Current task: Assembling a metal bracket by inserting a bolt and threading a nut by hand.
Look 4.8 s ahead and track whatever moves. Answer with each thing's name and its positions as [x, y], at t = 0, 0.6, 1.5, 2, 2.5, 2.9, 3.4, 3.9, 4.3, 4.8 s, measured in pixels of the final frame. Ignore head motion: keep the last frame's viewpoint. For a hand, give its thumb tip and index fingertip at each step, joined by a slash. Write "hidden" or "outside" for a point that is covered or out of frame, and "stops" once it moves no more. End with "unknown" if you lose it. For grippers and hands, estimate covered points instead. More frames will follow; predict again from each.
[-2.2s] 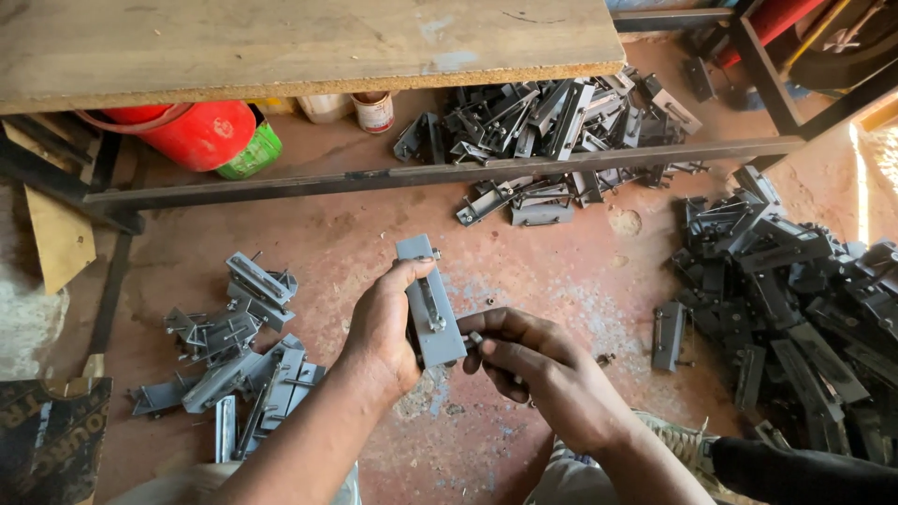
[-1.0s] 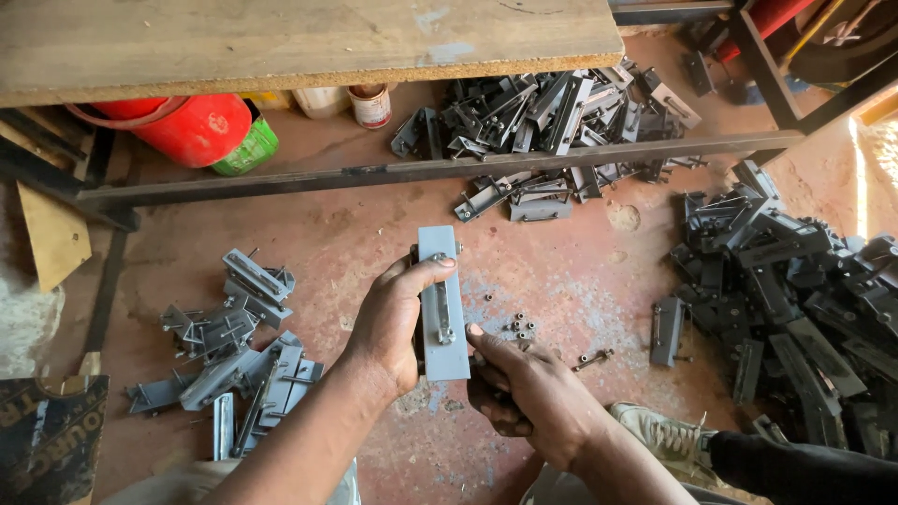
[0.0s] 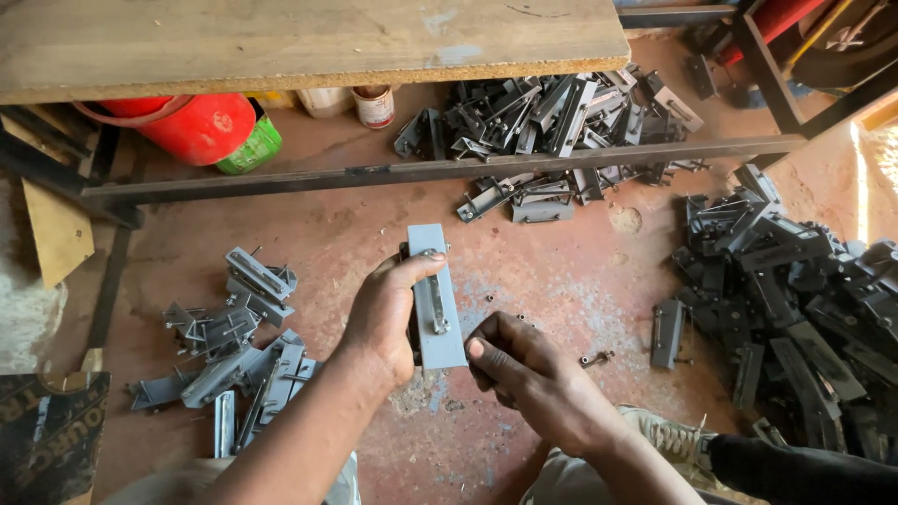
left hand: [442, 259]/[434, 266] [438, 259]/[433, 273] [458, 263]/[462, 250] [447, 258]/[446, 252] [443, 258]/[444, 253] [443, 255]/[440, 250] [438, 260]/[435, 256] [440, 260]/[438, 271] [440, 256]/[437, 263] [436, 249]/[433, 257]
right hand: [470, 344]/[481, 370] [468, 347]/[473, 364] [477, 330]/[501, 380] [470, 329]/[490, 380] [469, 334]/[489, 385] [475, 334]/[483, 365] [472, 340]/[472, 369] [478, 347]/[481, 368] [481, 353]/[486, 356] [477, 345]/[483, 367]

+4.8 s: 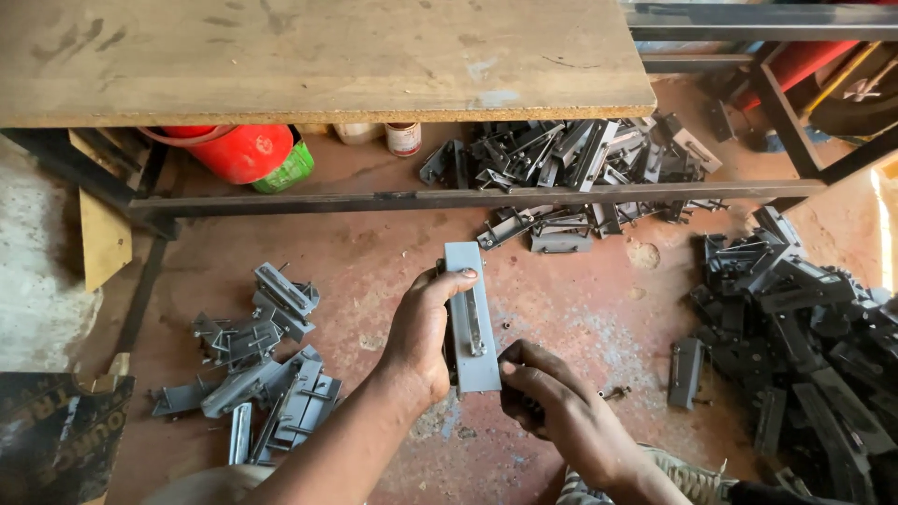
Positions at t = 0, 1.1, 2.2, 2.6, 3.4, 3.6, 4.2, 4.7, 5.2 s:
grey metal bracket with bolts: [471, 316] [477, 318] [477, 314] [495, 301] [509, 272] [505, 242] [500, 227] stops
grey metal bracket with bolts: [285, 289] [285, 289] [285, 289] [285, 289] [285, 289] [285, 289] [285, 289] [285, 289] [302, 303]
left hand: [471, 274]/[466, 281] [477, 281]/[478, 279] [477, 281]/[474, 269] [511, 298]/[500, 298] [525, 275]/[510, 278] [523, 245]/[506, 251] [507, 261]/[494, 235] [351, 313]/[358, 317] [296, 303]/[303, 295]
right hand: [505, 368]/[510, 389] [500, 360]/[524, 402] [504, 349]/[496, 372] [508, 342]/[513, 355] [524, 276]/[521, 292] [530, 248]/[524, 254] [517, 267]/[509, 272] [474, 343]/[460, 350] [393, 353]/[384, 357]

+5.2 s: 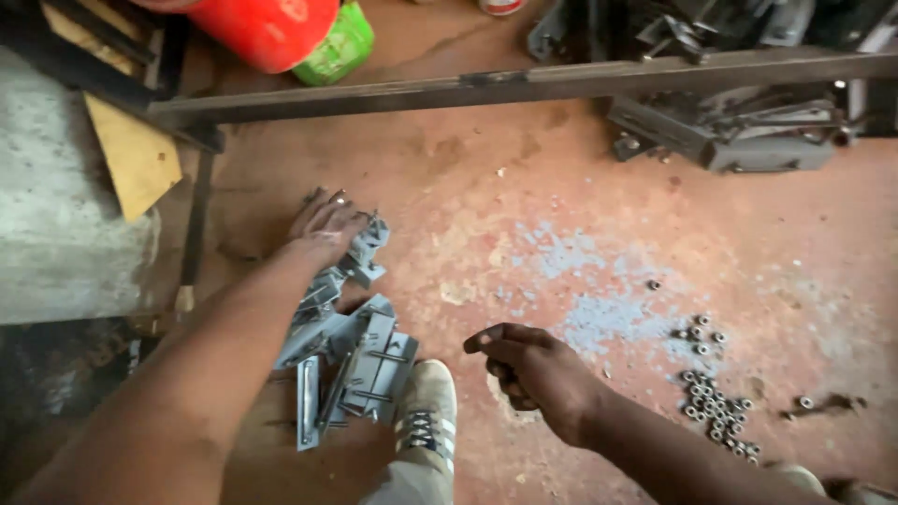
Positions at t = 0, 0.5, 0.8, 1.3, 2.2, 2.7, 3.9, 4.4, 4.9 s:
grey metal bracket with bolts: [362, 236] [353, 221] [381, 262] [474, 420] hidden outside outside hidden hidden
left hand: [355, 236]/[365, 224] [368, 248]/[340, 217] [440, 265]/[429, 259] [550, 326]/[551, 328] outside outside outside outside outside
right hand: [485, 347]/[471, 352] [400, 299]/[398, 306] [409, 277]/[404, 263] [519, 430]/[509, 407] outside outside outside unknown

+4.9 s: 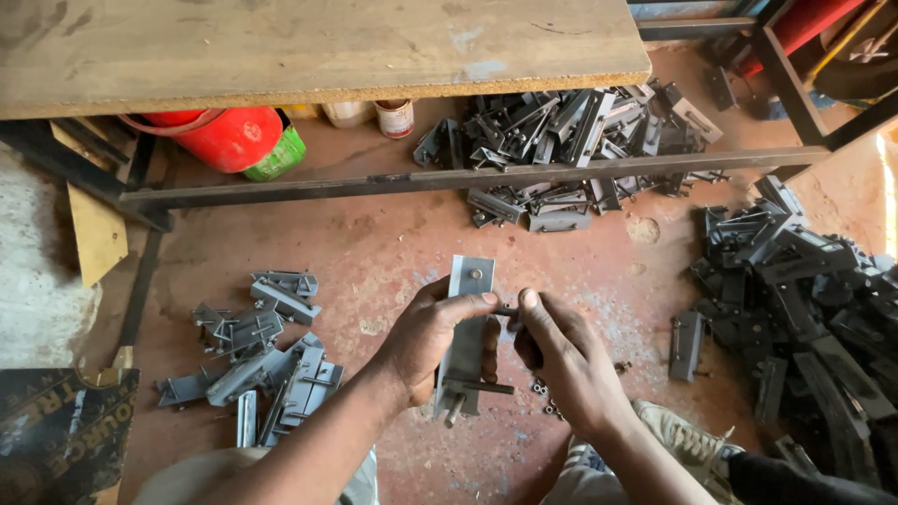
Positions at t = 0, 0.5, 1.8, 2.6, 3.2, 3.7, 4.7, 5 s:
grey metal bracket with bolts: [466, 337] [460, 337] [465, 342] [445, 305] stops
small steel nut: [518, 311] [506, 309] [502, 312] [476, 267] stops
left hand: [500, 299]/[499, 313] [490, 296]/[488, 303] [501, 309]/[504, 312] [482, 305]/[461, 286] [477, 320]/[457, 284] [475, 315]/[457, 284] [458, 312]/[447, 286] [459, 315]/[452, 289]
right hand: [523, 293]/[527, 341] [516, 314]/[513, 326] [504, 301]/[513, 351] [510, 328]/[501, 318] [495, 337]/[484, 311] [504, 343]/[483, 323] [492, 337]/[486, 322] [501, 337]/[493, 337]

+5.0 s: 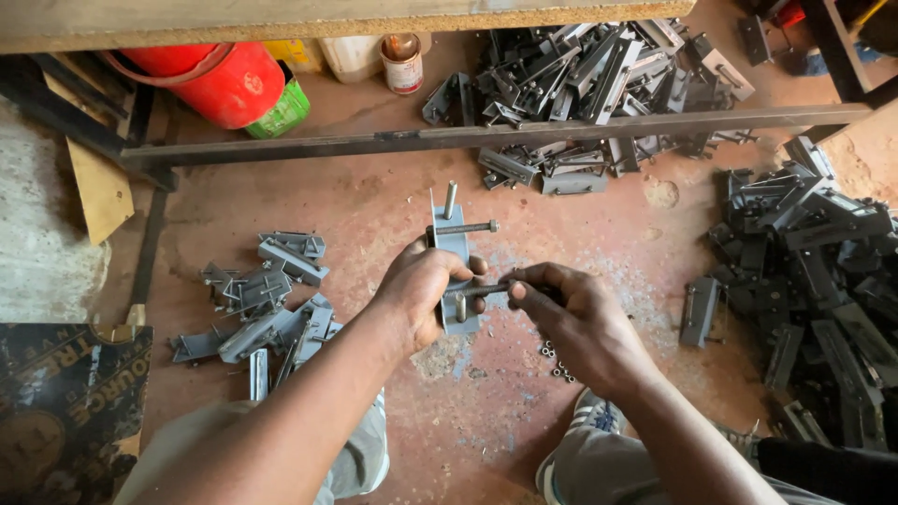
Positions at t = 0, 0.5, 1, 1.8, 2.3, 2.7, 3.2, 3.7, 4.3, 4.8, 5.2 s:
grey metal bracket with bolts: [455, 267] [462, 247] [457, 245] [462, 241] [466, 246] [466, 245] [467, 242] [467, 245] [465, 242] [472, 245] [461, 258]
small steel nut: [492, 226] [512, 219] [505, 215] [515, 217] [518, 220] [519, 215] [517, 206] [519, 214] [517, 207] [524, 219] [500, 224]
left hand: [471, 272]/[464, 246] [476, 263]/[474, 228] [468, 262]/[471, 227] [474, 258]/[476, 222] [481, 267]/[488, 230] [483, 262]/[487, 224] [486, 259]/[483, 225] [489, 264]/[488, 227] [487, 261]/[488, 221] [499, 255]/[492, 221] [436, 208]/[465, 216]
right hand: [516, 293]/[507, 294] [514, 278]/[509, 325] [515, 292]/[504, 313] [516, 279]/[515, 319] [516, 268]/[519, 334] [521, 261]/[520, 336] [511, 285]/[510, 297] [507, 274]/[509, 318] [522, 262]/[514, 305] [514, 270]/[513, 330] [537, 293]/[524, 298]

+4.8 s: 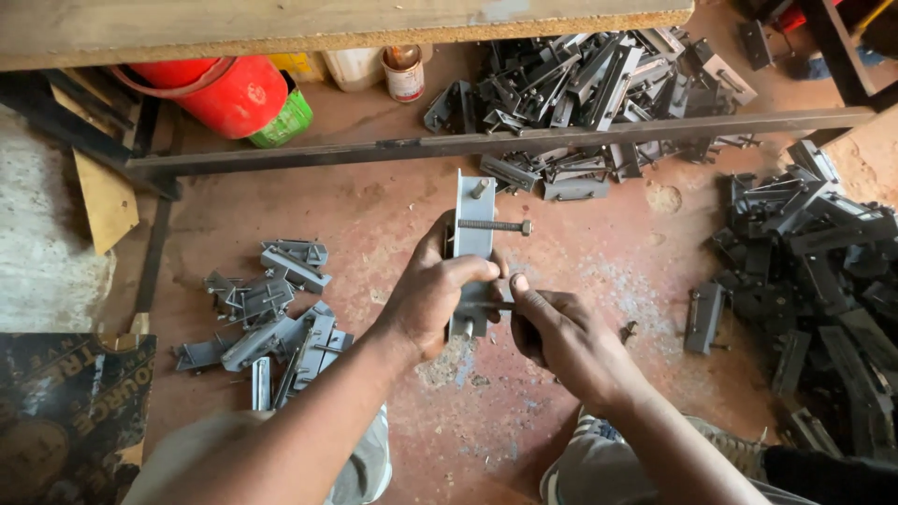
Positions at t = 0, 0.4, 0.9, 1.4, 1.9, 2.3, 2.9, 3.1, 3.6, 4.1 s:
grey metal bracket with bolts: [473, 254] [462, 266] [461, 287] [485, 302] [488, 314] stops
small steel nut: [525, 227] [501, 232] hidden hidden hidden hidden hidden hidden hidden hidden
left hand: [500, 264]/[493, 230] [437, 216]/[466, 224] [452, 220]/[461, 238] [484, 226]/[493, 240] [491, 238]/[503, 256] [487, 234]/[505, 262] [485, 235]/[505, 267] [487, 235]/[504, 265] [490, 234]/[503, 269] [487, 238]/[507, 274]
right hand: [515, 278]/[515, 339] [539, 301]/[526, 306] [550, 284]/[540, 281] [541, 284]/[530, 270] [547, 281]/[533, 253] [539, 278]/[532, 244] [546, 271]/[535, 242] [549, 274]/[543, 245] [543, 273]/[539, 244] [551, 268]/[534, 268]

